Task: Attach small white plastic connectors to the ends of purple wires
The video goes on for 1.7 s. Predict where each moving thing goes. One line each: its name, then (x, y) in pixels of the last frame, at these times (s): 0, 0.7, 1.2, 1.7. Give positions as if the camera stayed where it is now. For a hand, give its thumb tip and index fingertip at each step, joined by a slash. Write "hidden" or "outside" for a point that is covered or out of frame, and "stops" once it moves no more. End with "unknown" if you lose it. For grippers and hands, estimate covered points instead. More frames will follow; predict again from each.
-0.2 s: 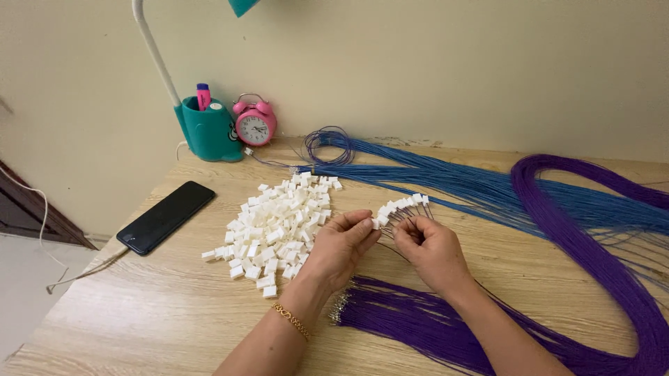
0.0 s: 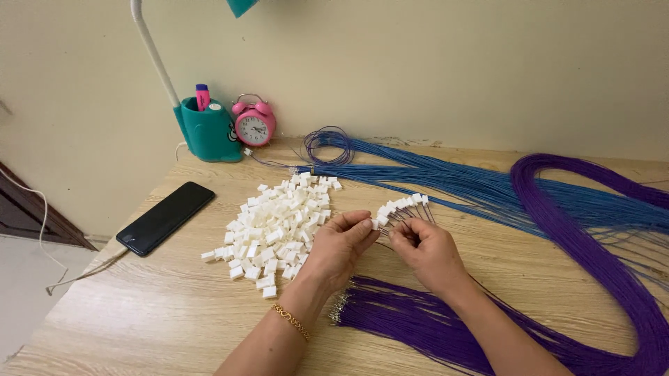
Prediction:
bunch of purple wires with white connectors: (408, 213) (408, 212) (408, 215) (396, 220)
left hand: (371, 222)/(369, 215) (374, 224)/(372, 218) (376, 228)/(372, 222) (306, 234)/(305, 225)
right hand: (392, 237)/(393, 238) (390, 237)/(390, 241) (392, 230)/(391, 233) (384, 239)/(380, 230)

